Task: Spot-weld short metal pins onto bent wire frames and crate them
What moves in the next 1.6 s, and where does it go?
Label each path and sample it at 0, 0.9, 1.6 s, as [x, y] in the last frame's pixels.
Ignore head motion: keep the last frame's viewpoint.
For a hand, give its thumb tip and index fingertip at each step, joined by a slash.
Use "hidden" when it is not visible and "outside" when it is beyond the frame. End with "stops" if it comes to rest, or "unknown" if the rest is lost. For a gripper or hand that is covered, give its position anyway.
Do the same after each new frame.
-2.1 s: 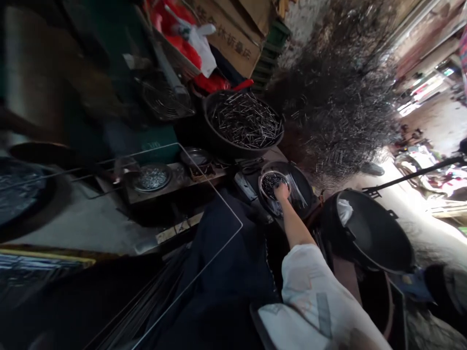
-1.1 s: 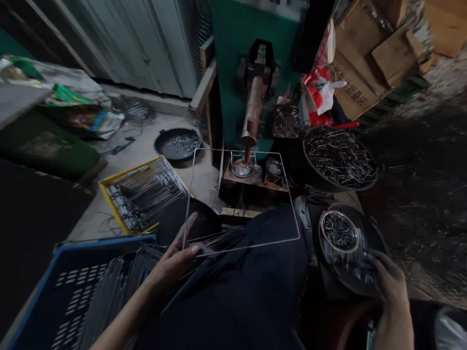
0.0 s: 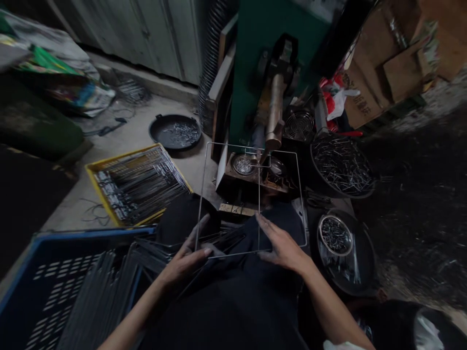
rectangular bent wire frame: [250, 199] [255, 197] [255, 140]
straight thin metal rod: [259, 202] [261, 201] [258, 142]
left hand: [211, 248]/[205, 221] [215, 243]/[211, 216] [222, 166]/[218, 146]
right hand: [262, 254]/[257, 214] [265, 249]/[259, 210] [267, 174]/[271, 154]

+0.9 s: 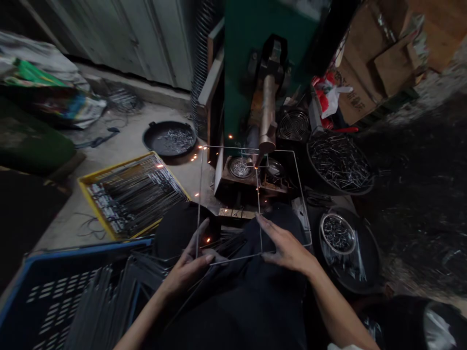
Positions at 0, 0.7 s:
rectangular bent wire frame: [252, 202] [249, 143]
straight thin metal rod: [259, 206] [253, 145]
left hand: [214, 255]/[208, 225] [217, 172]/[211, 151]
right hand: [266, 256]/[258, 215] [264, 177]/[266, 156]

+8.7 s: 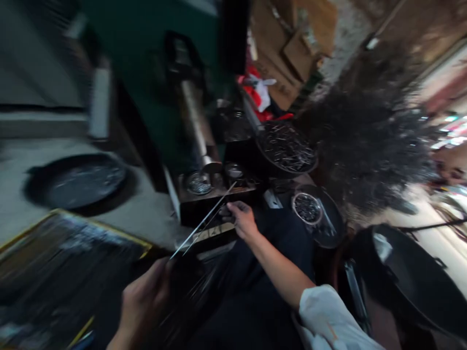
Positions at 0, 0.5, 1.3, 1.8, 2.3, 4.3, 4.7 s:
rectangular bent wire frame: [203, 224] [192, 224] [183, 226] [177, 227] [175, 229] hidden hidden
left hand: [171, 266]/[173, 265] [159, 270]/[163, 264] [146, 277]/[152, 270] [141, 278]/[148, 270] [140, 275]/[145, 268] unknown
right hand: [225, 202]/[227, 206] [216, 198]/[221, 202] [210, 195]/[216, 198] [207, 194]/[213, 196] [207, 193]/[210, 196] [312, 209]/[310, 208] [254, 207]/[253, 212]

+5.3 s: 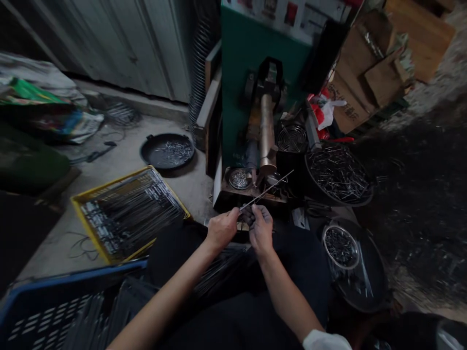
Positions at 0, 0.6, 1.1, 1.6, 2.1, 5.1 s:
rectangular bent wire frame: [259, 197] [263, 186] [262, 184] [260, 186] [267, 185] hidden
short metal pin: [254, 204] [257, 194] [257, 190] [257, 189] hidden hidden
stack of bent wire frames: [223, 272] [223, 272] [223, 272] [223, 272] hidden [187, 288]
left hand: [236, 213]/[236, 217] [238, 204]/[240, 207] [238, 201]/[239, 204] [238, 199]/[239, 203] [243, 193]/[244, 197] unknown
right hand: [253, 205]/[254, 210] [257, 195]/[258, 199] [255, 192]/[257, 195] [255, 191]/[255, 194] [259, 190]/[260, 197] [228, 271]/[231, 275]

